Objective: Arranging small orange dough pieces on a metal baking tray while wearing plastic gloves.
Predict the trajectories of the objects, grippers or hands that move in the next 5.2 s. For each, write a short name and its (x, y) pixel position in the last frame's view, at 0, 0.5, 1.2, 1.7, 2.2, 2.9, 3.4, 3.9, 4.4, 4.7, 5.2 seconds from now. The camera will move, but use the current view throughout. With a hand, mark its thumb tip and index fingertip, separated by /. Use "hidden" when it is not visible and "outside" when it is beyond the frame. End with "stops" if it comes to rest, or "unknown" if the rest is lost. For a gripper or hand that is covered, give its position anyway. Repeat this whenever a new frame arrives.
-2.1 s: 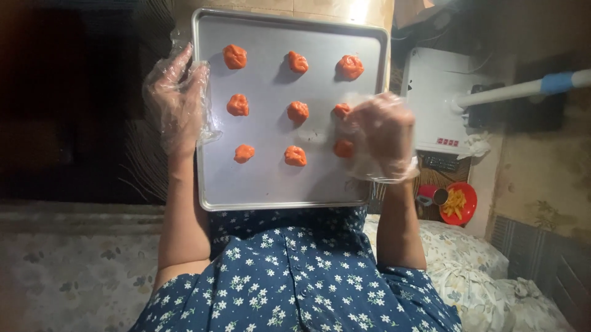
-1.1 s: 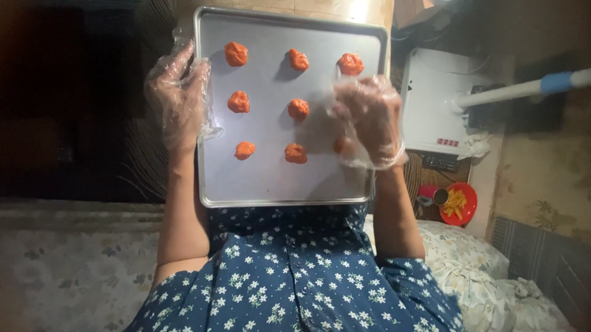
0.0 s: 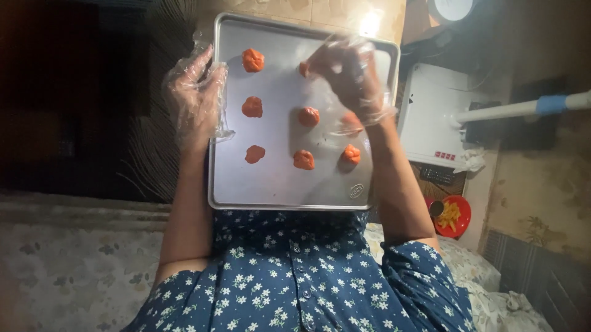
left hand: (221, 68)/(213, 48) (221, 68)/(212, 48) (218, 69)/(210, 51) (215, 70)/(214, 50) (214, 72)/(205, 90) (212, 70)/(210, 48) (214, 72)/(206, 87) (214, 72)/(214, 68) (211, 70)/(200, 89) (214, 72)/(207, 85) (212, 70)/(198, 91)
right hand: (308, 60)/(306, 72) (309, 66)/(304, 70) (317, 67)/(310, 68) (266, 58)/(255, 58) (267, 49)/(257, 53) (252, 51)/(247, 61) (262, 41)/(248, 44) (262, 50)/(256, 43) (262, 41)/(251, 51) (255, 44)/(247, 46) (254, 56)/(259, 54)

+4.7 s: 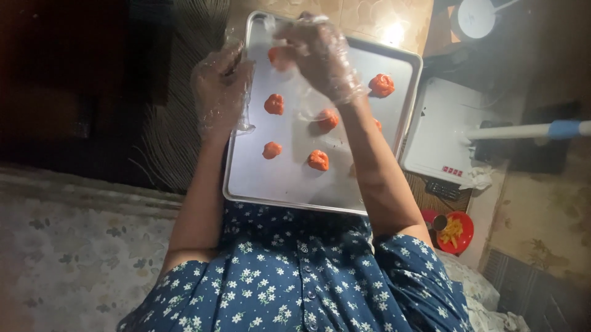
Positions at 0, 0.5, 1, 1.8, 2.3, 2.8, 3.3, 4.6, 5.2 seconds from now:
left hand: (246, 66)/(238, 78) (245, 63)/(230, 82) (245, 67)/(250, 66) (244, 62)/(246, 61) (245, 65)/(229, 83) (244, 67)/(232, 83) (243, 65)/(234, 81) (247, 65)/(249, 66) (243, 65)/(241, 71)
right hand: (285, 43)/(278, 43) (284, 54)/(290, 52) (282, 48)/(276, 42) (286, 60)/(288, 55) (290, 36)/(280, 46) (288, 37)/(279, 41) (297, 49)/(279, 51) (272, 42)/(272, 32) (308, 30)/(294, 42)

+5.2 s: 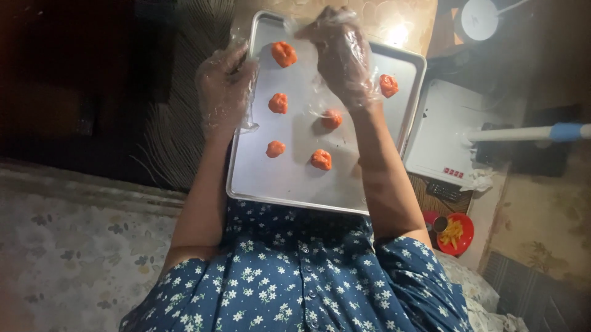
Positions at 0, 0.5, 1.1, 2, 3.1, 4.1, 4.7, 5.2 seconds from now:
left hand: (248, 64)/(246, 70) (252, 63)/(248, 42) (250, 64)/(235, 83) (254, 62)/(247, 46) (253, 65)/(247, 47) (254, 62)/(248, 45) (258, 111)/(254, 90) (287, 149)/(276, 148)
right hand: (314, 30)/(299, 42) (318, 57)/(302, 57) (277, 67)/(280, 35) (347, 82)/(328, 69) (300, 85)/(275, 85) (310, 100)/(283, 102) (395, 135)/(393, 132) (397, 160)/(391, 158)

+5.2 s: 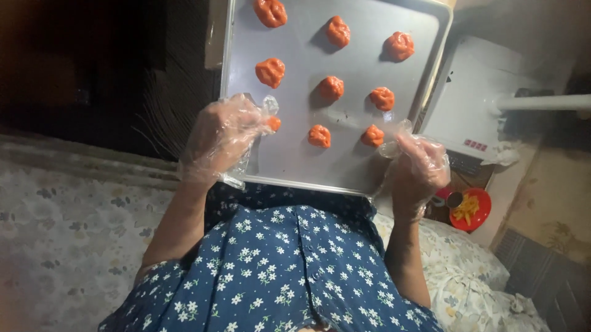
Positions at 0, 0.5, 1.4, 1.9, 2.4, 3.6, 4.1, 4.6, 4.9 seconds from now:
left hand: (276, 128)/(264, 126) (268, 123)/(259, 125) (270, 118)/(266, 122) (267, 128)/(264, 131) (252, 126)/(263, 127) (245, 130)/(251, 139) (231, 126)/(251, 123) (232, 123)/(254, 117) (273, 131)/(278, 119)
right hand: (406, 139)/(398, 138) (399, 139)/(393, 137) (400, 138)/(392, 138) (398, 137)/(389, 138) (398, 137)/(388, 139) (397, 141)/(389, 139) stops

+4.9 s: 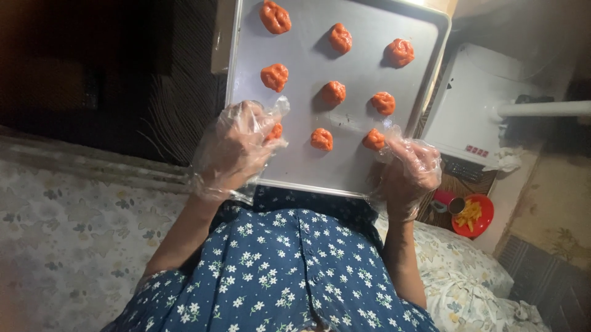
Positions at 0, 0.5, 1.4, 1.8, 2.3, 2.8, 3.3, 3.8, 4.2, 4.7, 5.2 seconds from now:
left hand: (278, 132)/(283, 120) (280, 136)/(285, 126) (242, 111)/(240, 105) (243, 112)/(241, 107) (245, 113)/(242, 106) stops
right hand: (396, 142)/(390, 142) (361, 150)/(349, 150) (326, 137)/(324, 125) (315, 128)/(313, 131) (331, 133)/(326, 139) (335, 124)/(333, 124) (331, 130)/(324, 138) (351, 143)/(347, 135) (338, 138)/(328, 134) (308, 130)/(311, 132) (334, 133)/(321, 137)

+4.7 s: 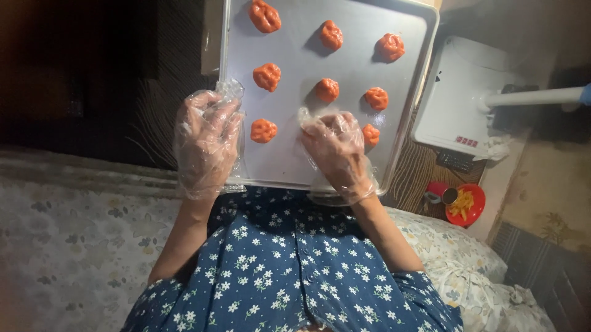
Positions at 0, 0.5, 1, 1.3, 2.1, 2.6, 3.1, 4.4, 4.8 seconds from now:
right hand: (305, 129)/(307, 130) (331, 130)/(318, 135) (343, 133)/(322, 137) (337, 136)/(323, 147) (307, 130)/(308, 135) (325, 132)/(323, 140) (334, 130)/(321, 134) (347, 143)/(322, 143) (354, 146)/(327, 149)

